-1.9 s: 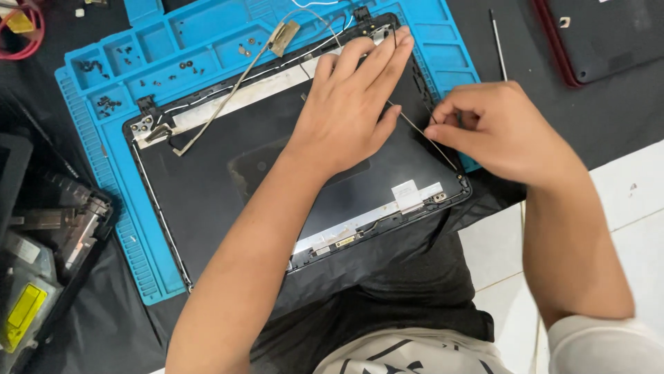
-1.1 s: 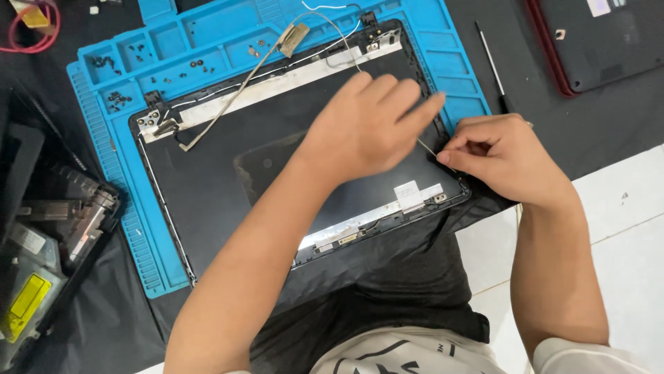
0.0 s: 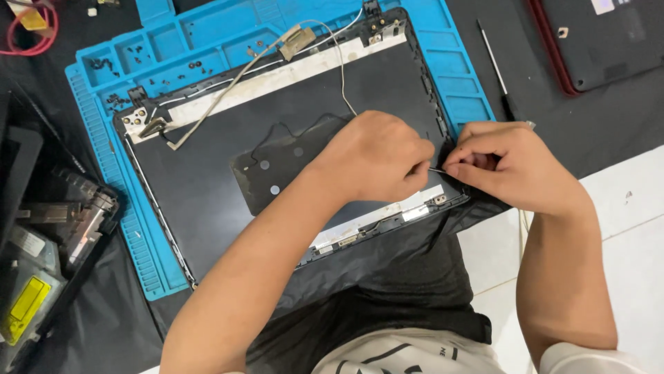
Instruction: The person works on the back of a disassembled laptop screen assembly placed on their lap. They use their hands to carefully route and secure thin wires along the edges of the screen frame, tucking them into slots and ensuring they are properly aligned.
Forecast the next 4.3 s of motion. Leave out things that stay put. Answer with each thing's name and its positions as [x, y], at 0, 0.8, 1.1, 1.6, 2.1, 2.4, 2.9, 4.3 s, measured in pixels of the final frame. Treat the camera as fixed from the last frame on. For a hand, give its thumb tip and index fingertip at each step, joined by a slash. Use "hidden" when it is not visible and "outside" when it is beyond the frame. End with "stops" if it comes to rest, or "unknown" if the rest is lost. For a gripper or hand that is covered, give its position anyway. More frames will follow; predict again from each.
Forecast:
thin black antenna wire: [311, 126] [306, 127] [306, 131] [310, 129] [309, 127] [307, 128] [309, 123] [311, 107]
left hand: [424, 166]/[405, 169] [425, 156]/[405, 159] [434, 150]/[411, 151] [432, 156]/[405, 159] [429, 151]/[402, 154] [431, 155]/[406, 152] [436, 161]/[408, 156] [425, 132]/[421, 117]
right hand: [452, 172]/[451, 168] [459, 175]/[451, 167] [459, 171]/[460, 166] [463, 183]/[452, 170] [463, 187]/[453, 169] [458, 187]/[454, 173] [474, 188]/[471, 175] [459, 203]/[458, 185]

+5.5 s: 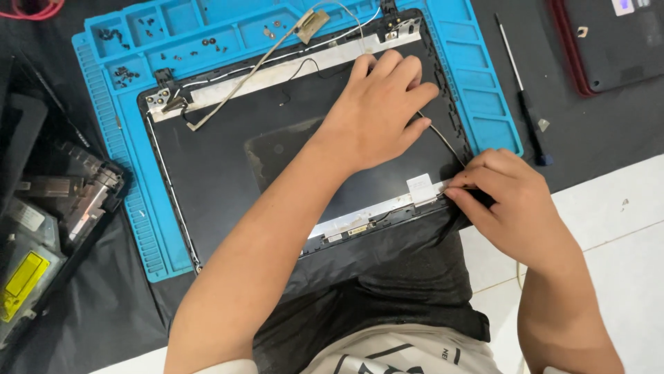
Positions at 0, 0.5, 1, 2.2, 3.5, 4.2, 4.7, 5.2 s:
grey display cable with tape tag: [312, 25] [312, 28] [302, 28] [349, 39] [339, 46] [336, 48] [336, 48] [415, 150]
thin black antenna wire: [320, 73] [320, 73] [317, 72] [313, 60] stops
left hand: [425, 123]/[427, 97] [422, 127]/[423, 102] [420, 123]/[421, 101] [424, 120]/[417, 99] [421, 118]/[417, 95] [420, 116]/[413, 95] stops
right hand: [449, 189]/[455, 182] [455, 185]/[454, 178] [427, 202]/[427, 182] [397, 204]/[399, 195] [375, 220]/[374, 212] [374, 225]/[373, 218] [374, 220]/[372, 215] [425, 202]/[428, 177]

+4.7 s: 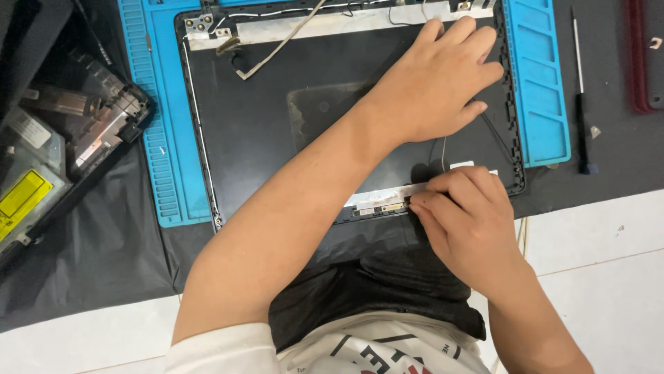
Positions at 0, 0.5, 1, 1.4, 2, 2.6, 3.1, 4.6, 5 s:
grey display cable with tape tag: [423, 8] [473, 140] [469, 133] [482, 114] [484, 113] [512, 141] outside stops
left hand: [482, 106]/[480, 81] [483, 101]/[482, 75] [470, 81]/[469, 63] [451, 57]/[467, 55] [460, 59]/[464, 62] [529, 81]/[531, 71] [403, 209]/[423, 181] [203, 243]/[181, 219] [309, 86]/[284, 68]
right hand: [416, 205]/[418, 199] [472, 196]/[484, 170] [475, 200]/[490, 183] [464, 203]/[476, 190] [529, 182]/[538, 167] [513, 204]/[521, 189] [509, 212]/[528, 189] [474, 62]/[476, 52] [435, 26]/[432, 6]

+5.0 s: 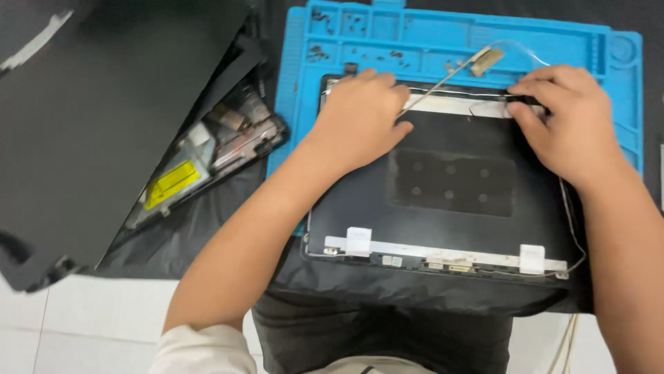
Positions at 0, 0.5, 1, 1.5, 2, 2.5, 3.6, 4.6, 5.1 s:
grey display cable with tape tag: [486, 60] [505, 54] [515, 50] [531, 104] [565, 88] [525, 113] [617, 168] outside outside
thin white antenna wire: [456, 93] [456, 93] [456, 93] [456, 93] [456, 93] [456, 93] [456, 93] [456, 93] [470, 82]
thin black antenna wire: [475, 106] [475, 106] hidden hidden hidden [468, 99] [613, 187] [630, 67] [630, 67]
left hand: [406, 130]/[390, 113] [396, 103]/[388, 93] [404, 88]/[408, 81] [427, 141]/[433, 128] [428, 168]/[456, 146] [445, 164]/[462, 146] [420, 144]/[429, 107] stops
right hand: [516, 107]/[518, 92] [540, 90]/[547, 77] [579, 75]/[587, 65] [638, 69]/[622, 50] outside/[663, 44] [493, 135]/[503, 94] outside [539, 97]/[535, 79] [543, 94]/[540, 92]

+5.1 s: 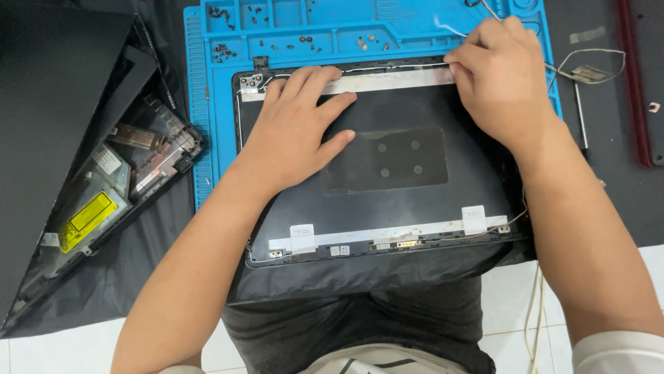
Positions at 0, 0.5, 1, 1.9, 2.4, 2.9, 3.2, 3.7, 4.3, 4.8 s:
thin white antenna wire: [384, 68] [401, 64] [407, 66] [365, 67] [347, 80] [342, 74] [336, 85] [328, 93] [361, 79] [387, 74]
left hand: [350, 138]/[349, 97] [352, 137]/[353, 97] [350, 137]/[351, 99] [347, 137]/[346, 96] [345, 140]/[342, 98] [328, 121]/[313, 75] [331, 122]/[315, 77] [326, 117]/[307, 81] [324, 115]/[305, 73] [324, 115]/[306, 73]
right hand: [458, 67]/[454, 65] [459, 64]/[462, 67] [475, 51]/[483, 34] [475, 9]/outside [393, 79]/[397, 74] [408, 71]/[407, 70] [382, 80]/[384, 71] [389, 80]/[385, 72] [424, 82]/[423, 73] [434, 60]/[439, 46]

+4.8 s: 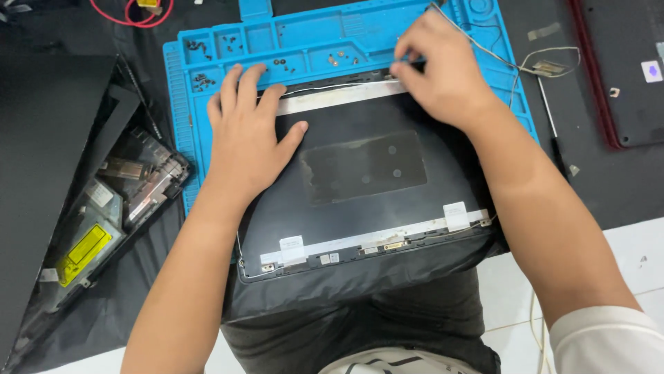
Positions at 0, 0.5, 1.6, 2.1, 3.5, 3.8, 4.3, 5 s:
thin white antenna wire: [348, 84] [351, 86] [351, 86] [324, 87] [300, 85] [295, 84] [278, 88] [263, 94]
left hand: [302, 128]/[281, 90] [301, 128]/[281, 91] [303, 132]/[280, 95] [298, 130]/[274, 92] [295, 130]/[279, 89] [294, 130]/[276, 87] [268, 118]/[257, 102] [247, 115]/[239, 100]
right hand: [400, 68]/[403, 55] [422, 40]/[426, 34] [433, 7]/[429, 12] [360, 79]/[361, 53] [316, 78]/[318, 78] [303, 81]/[304, 72] [296, 82]/[299, 78] [278, 84]/[282, 82]

